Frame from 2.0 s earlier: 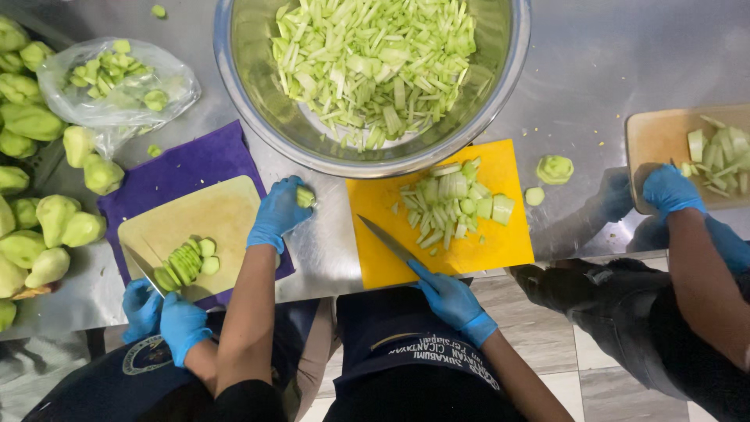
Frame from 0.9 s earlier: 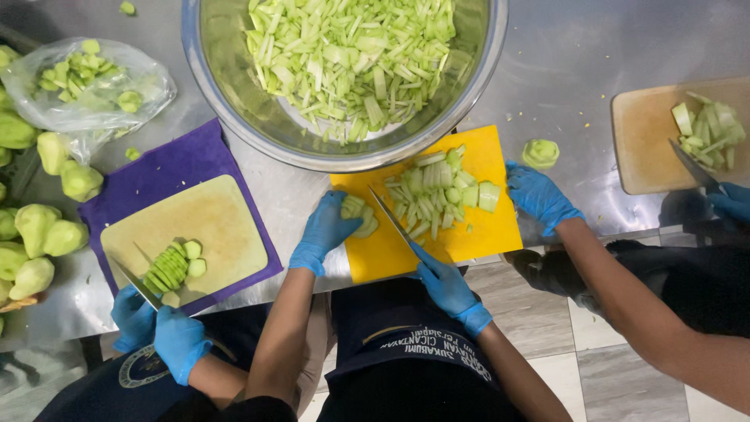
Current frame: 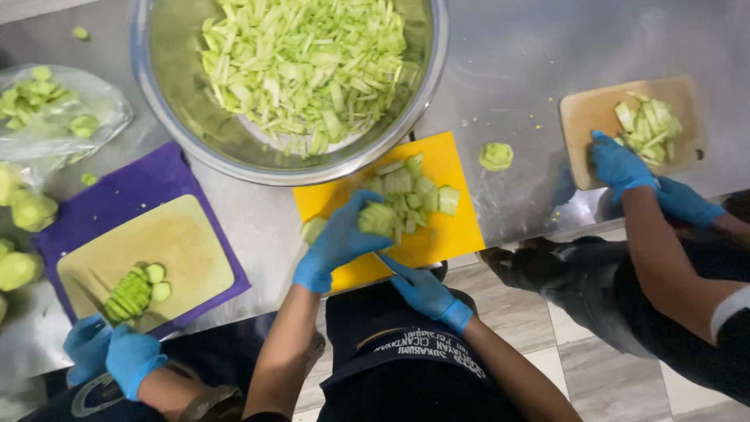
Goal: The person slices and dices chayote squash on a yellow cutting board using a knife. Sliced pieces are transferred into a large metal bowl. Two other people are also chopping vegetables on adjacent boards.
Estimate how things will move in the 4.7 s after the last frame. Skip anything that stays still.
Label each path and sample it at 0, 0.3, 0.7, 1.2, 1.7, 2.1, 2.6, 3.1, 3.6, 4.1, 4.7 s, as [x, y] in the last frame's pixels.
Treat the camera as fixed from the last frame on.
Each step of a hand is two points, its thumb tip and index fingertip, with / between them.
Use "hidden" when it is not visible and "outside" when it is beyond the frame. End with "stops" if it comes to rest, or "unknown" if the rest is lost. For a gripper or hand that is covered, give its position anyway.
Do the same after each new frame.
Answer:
chef's knife: [384, 258] [356, 256] [357, 261] [368, 236] [365, 236] [369, 240] [363, 233] [363, 231] [370, 227] [356, 235] [360, 231]
stack of chayote slices: [313, 230] [313, 230] [313, 230] [334, 232] [340, 236] [348, 234] [346, 233] [348, 235] stops
stack of chayote slices: [377, 219] [491, 206] [509, 193] stops
left hand: [383, 244]/[377, 208] [485, 206]/[492, 197] [508, 222]/[517, 189] [341, 253]/[328, 206] [343, 257]/[332, 217] [353, 250]/[340, 216] [351, 248]/[335, 222] [352, 250]/[337, 224] [355, 247]/[337, 222] [353, 249]/[337, 223] [346, 238]/[338, 225]
right hand: [395, 280]/[383, 254] [391, 290]/[384, 284] [397, 291]/[391, 285] [389, 269]/[380, 245] [385, 277]/[380, 256] [387, 279]/[383, 256] [385, 278]/[379, 253] [387, 282]/[379, 255] [391, 279]/[386, 252] [383, 284]/[373, 258] [388, 283]/[380, 255]

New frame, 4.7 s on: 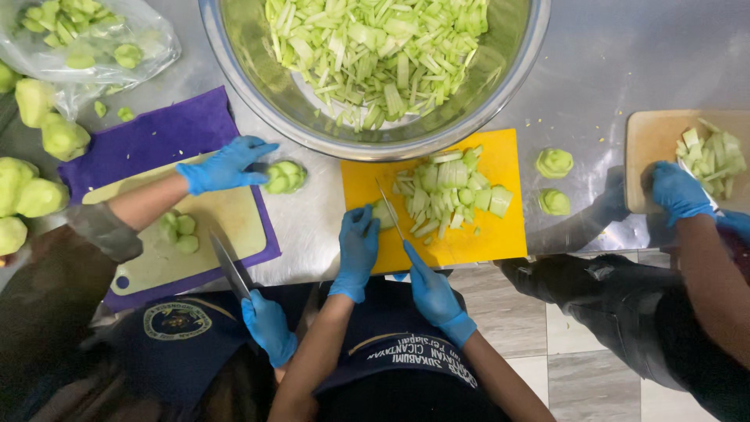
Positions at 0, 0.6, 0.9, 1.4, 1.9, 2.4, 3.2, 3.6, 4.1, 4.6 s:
chef's knife: [393, 216] [391, 219] [393, 220] [387, 224] [382, 220] [388, 226] [378, 227] [409, 226] [427, 239] [457, 214]
left hand: [376, 220]/[369, 205] [377, 221]/[369, 206] [377, 222]/[370, 206] [377, 220]/[368, 207] [374, 220]/[366, 209] [373, 220]/[365, 210] [368, 220]/[364, 215] [390, 204]/[383, 195] [413, 206]/[398, 178] [405, 197]/[393, 171]
right hand: [413, 272]/[408, 243] [411, 271]/[407, 243] [412, 267]/[407, 245] [404, 271]/[399, 243] [402, 274]/[397, 247] [406, 274]/[401, 249] [397, 272]/[393, 245] [430, 266]/[422, 241] [449, 264]/[436, 244] [481, 262]/[471, 232]

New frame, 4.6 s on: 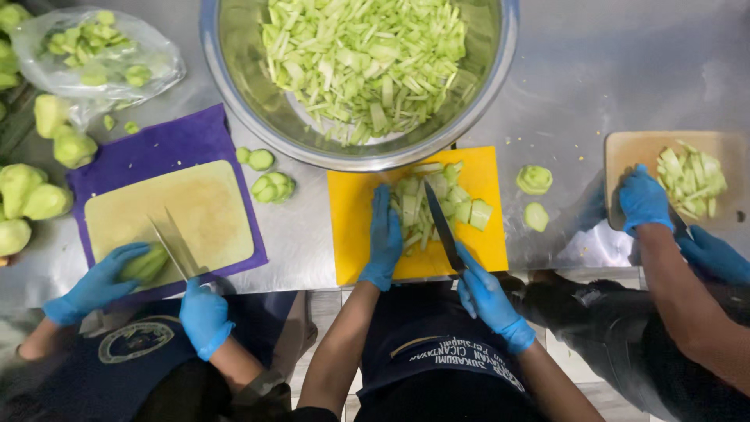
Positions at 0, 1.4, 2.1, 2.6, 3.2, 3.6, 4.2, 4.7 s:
chef's knife: [443, 227] [385, 225] [384, 234] [388, 235] [383, 236] [383, 240] [376, 239] [377, 239]
stack of chayote slices: [272, 188] [375, 229] [365, 237] [368, 236] stops
left hand: [393, 210]/[382, 186] [386, 250]/[368, 215] [378, 249]/[357, 217] [377, 249]/[356, 219] [374, 249]/[359, 224] [374, 249]/[360, 224] [365, 240]/[357, 227] [364, 240]/[358, 228]
right hand: [466, 275]/[457, 246] [404, 273]/[399, 247] [407, 281]/[399, 254] [410, 284]/[402, 257] [407, 283]/[400, 258] [406, 287]/[399, 260] [401, 289]/[393, 261] [399, 285]/[391, 259]

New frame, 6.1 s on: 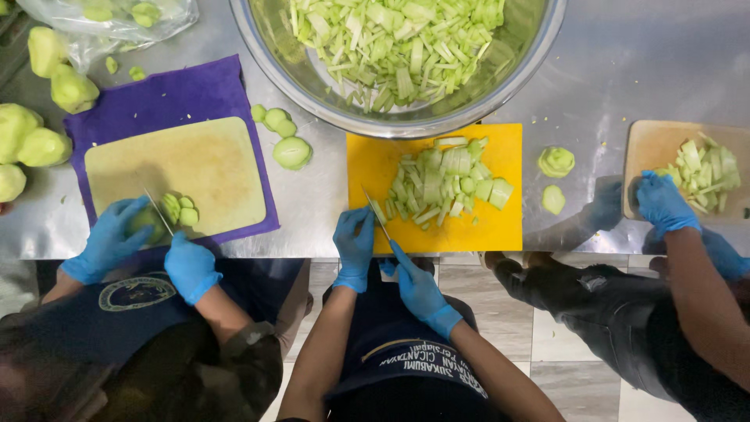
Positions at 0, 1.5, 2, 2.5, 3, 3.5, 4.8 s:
chef's knife: [380, 222] [371, 228] [386, 223] [408, 214] [506, 215] [510, 210] [525, 215]
yellow cutting board: [435, 189] [435, 189] [435, 189] [435, 189] [425, 191] [415, 190] [404, 247]
pile of chopped chayote: [446, 182] [446, 182] [446, 182] [446, 182] [436, 182] [430, 180] [420, 239]
left hand: [370, 214]/[367, 210] [364, 219]/[363, 221] [365, 212]/[365, 215] [391, 193]/[388, 188] [340, 209]/[326, 198] [341, 204]/[333, 222] [378, 309]/[371, 280]
right hand: [402, 270]/[393, 242] [390, 278]/[386, 251] [410, 269]/[404, 243] [432, 265]/[423, 239] [497, 259]/[534, 230] [488, 209]/[498, 202] [506, 275]/[500, 264]

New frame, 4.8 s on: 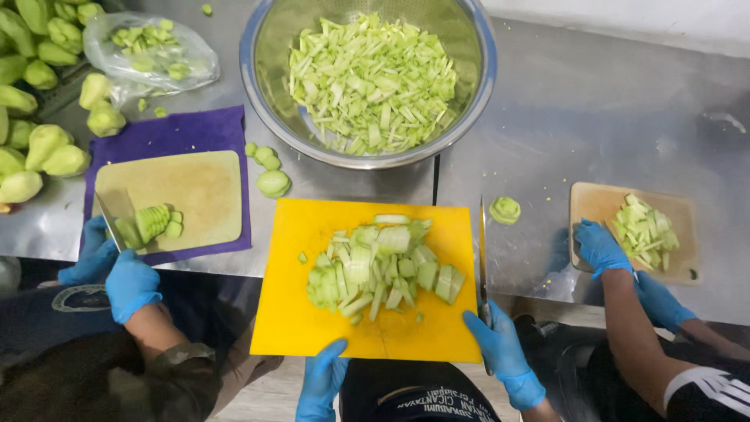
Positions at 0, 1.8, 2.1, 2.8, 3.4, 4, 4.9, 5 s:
chef's knife: [483, 258] [413, 172] [404, 93] [420, 228] [405, 240] [406, 243] [373, 231] [378, 237]
yellow cutting board: [369, 279] [336, 146] [334, 163] [361, 287] [386, 240] stops
rounded stack of chayote slices: [274, 183] [274, 183] [274, 183] [274, 183] [274, 183] [286, 190] [465, 241] [491, 249]
left hand: [340, 343]/[337, 315] [314, 206]/[325, 198] [201, 219]/[204, 200] [335, 340]/[346, 322] [363, 310]/[367, 316] [288, 206]/[293, 177] [452, 255]/[462, 235] [477, 253]/[487, 239]
right hand: [465, 315]/[461, 305] [445, 165]/[450, 174] [438, 105]/[452, 115] [462, 252]/[463, 254] [427, 267]/[437, 263] [426, 271]/[438, 259] [404, 272]/[413, 265] [403, 269]/[408, 262]

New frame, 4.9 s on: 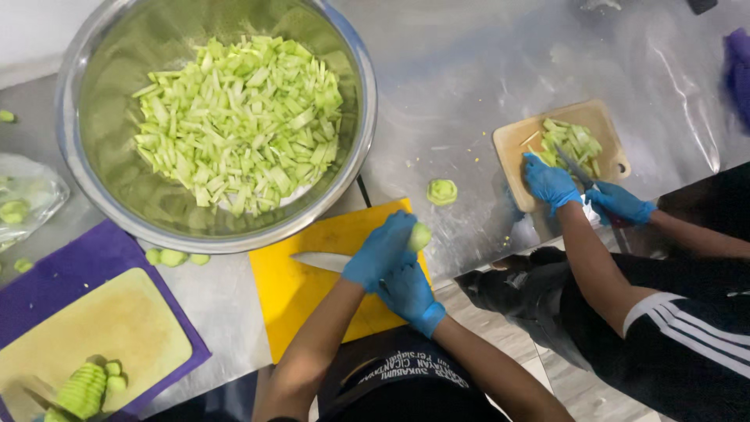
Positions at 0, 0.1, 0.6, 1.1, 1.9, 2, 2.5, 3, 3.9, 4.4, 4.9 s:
chef's knife: [328, 261] [335, 265] [321, 262] [359, 258] [365, 257] [364, 256] [363, 253] [364, 254] [364, 250] [374, 245] [365, 230]
yellow cutting board: [340, 281] [340, 281] [340, 281] [340, 281] [340, 281] [340, 281] [340, 281] [340, 281] [340, 281] [345, 277] [342, 260]
rounded stack of chayote slices: [418, 237] [445, 229] [447, 221] hidden hidden hidden hidden hidden hidden hidden hidden
small round chayote slices: [172, 256] [172, 256] [172, 256] [187, 253] [185, 253] [185, 253] [184, 253] [194, 250] [292, 269] [340, 279] [342, 263]
left hand: [413, 251]/[413, 227] [435, 234]/[438, 217] [395, 246]/[386, 234] [175, 262]/[174, 228] [211, 252]/[213, 245] [217, 250]/[218, 242] [175, 251]/[179, 235] [208, 262]/[193, 227] [333, 287]/[336, 274] [319, 323]/[262, 301] [347, 297]/[332, 257]
right hand: [376, 287]/[382, 274] [374, 284]/[376, 274] [379, 284]/[377, 268] [395, 279]/[396, 263] [399, 279]/[402, 264] [398, 277]/[402, 262] [399, 278]/[402, 264] [399, 278]/[403, 263] [398, 274]/[404, 262] [410, 272]/[417, 257] [401, 249]/[407, 236]

